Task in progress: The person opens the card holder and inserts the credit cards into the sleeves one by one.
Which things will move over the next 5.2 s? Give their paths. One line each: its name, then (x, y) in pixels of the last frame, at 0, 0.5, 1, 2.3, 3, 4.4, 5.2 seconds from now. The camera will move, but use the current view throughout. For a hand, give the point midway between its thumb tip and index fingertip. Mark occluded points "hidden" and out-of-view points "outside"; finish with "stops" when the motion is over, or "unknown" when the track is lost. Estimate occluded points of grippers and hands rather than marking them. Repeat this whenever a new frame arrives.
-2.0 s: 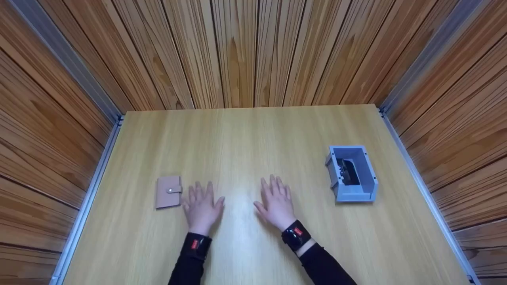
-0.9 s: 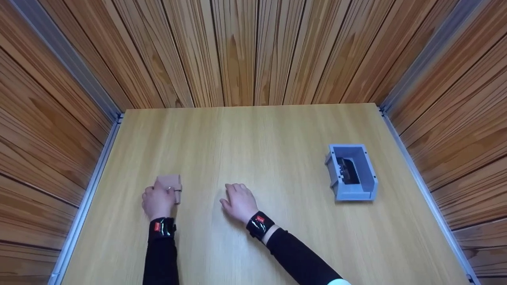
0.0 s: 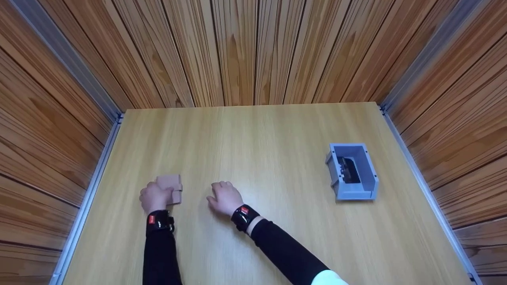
pink card holder: (170, 189) (172, 191) (182, 189) (231, 186) (259, 188) stops
left hand: (168, 189) (166, 190) (175, 188) (225, 185) (254, 187) (257, 185) (258, 187)
right hand: (215, 192) (215, 192) (216, 190) (244, 181) (272, 183) (275, 185) (270, 187)

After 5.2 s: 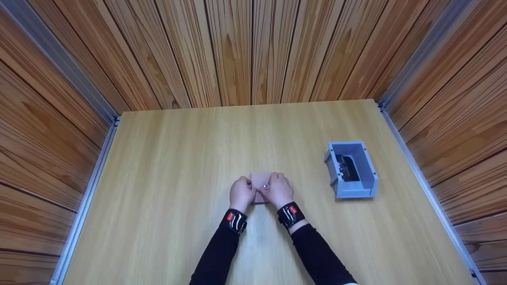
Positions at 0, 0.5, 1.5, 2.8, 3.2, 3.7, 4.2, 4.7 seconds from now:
left hand: (256, 187) (256, 188) (256, 189) (256, 189) (256, 189) (257, 185) (271, 188) (276, 194)
right hand: (269, 187) (270, 186) (275, 186) (292, 185) stops

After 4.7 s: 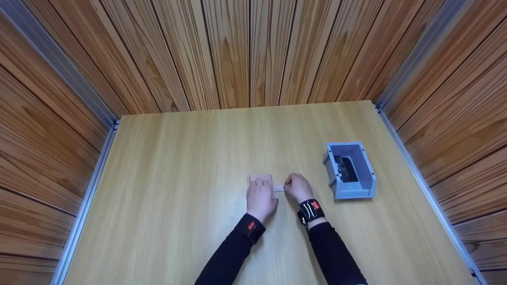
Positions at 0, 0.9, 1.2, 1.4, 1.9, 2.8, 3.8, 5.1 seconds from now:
left hand: (275, 195) (275, 195) (273, 193) (272, 192) (264, 189) (274, 195) stops

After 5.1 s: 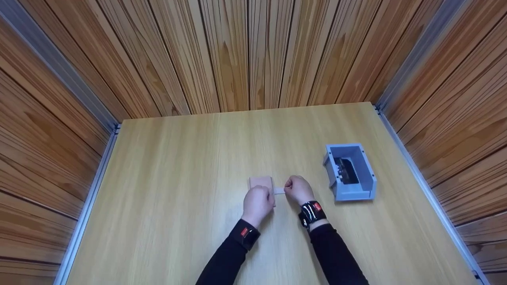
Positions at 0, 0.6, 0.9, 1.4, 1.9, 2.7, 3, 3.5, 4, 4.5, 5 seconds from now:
pink card holder: (262, 189) (262, 191) (261, 192) (258, 193) (253, 193) stops
left hand: (272, 198) (259, 198) (251, 198) (241, 200) (234, 201) (234, 203) (234, 203) (236, 201) stops

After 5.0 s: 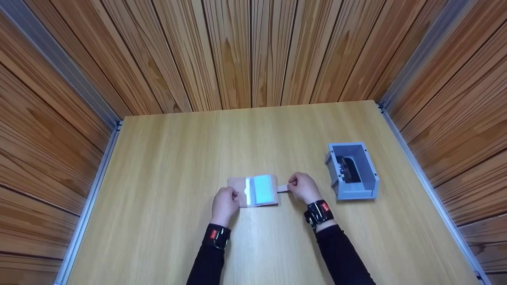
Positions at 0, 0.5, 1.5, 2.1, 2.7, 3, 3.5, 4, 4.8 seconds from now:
right hand: (294, 185) (298, 178) (348, 160) (347, 166) (349, 172) (350, 172) (349, 171) (348, 170) (350, 167)

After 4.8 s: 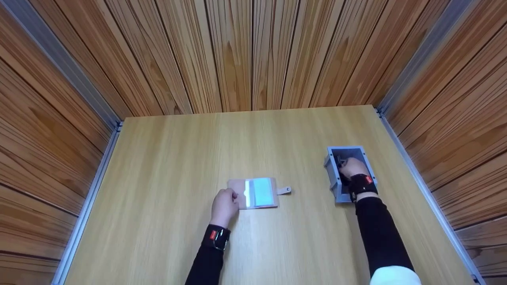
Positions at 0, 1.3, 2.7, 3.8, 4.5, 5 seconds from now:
black card with white lettering: (342, 166) (328, 149) (276, 174) (262, 183) (260, 183) (255, 185)
left hand: (239, 201) (239, 200) (251, 190) (258, 183) (256, 184) (252, 185)
right hand: (349, 170) (339, 153) (288, 177) (273, 187) stops

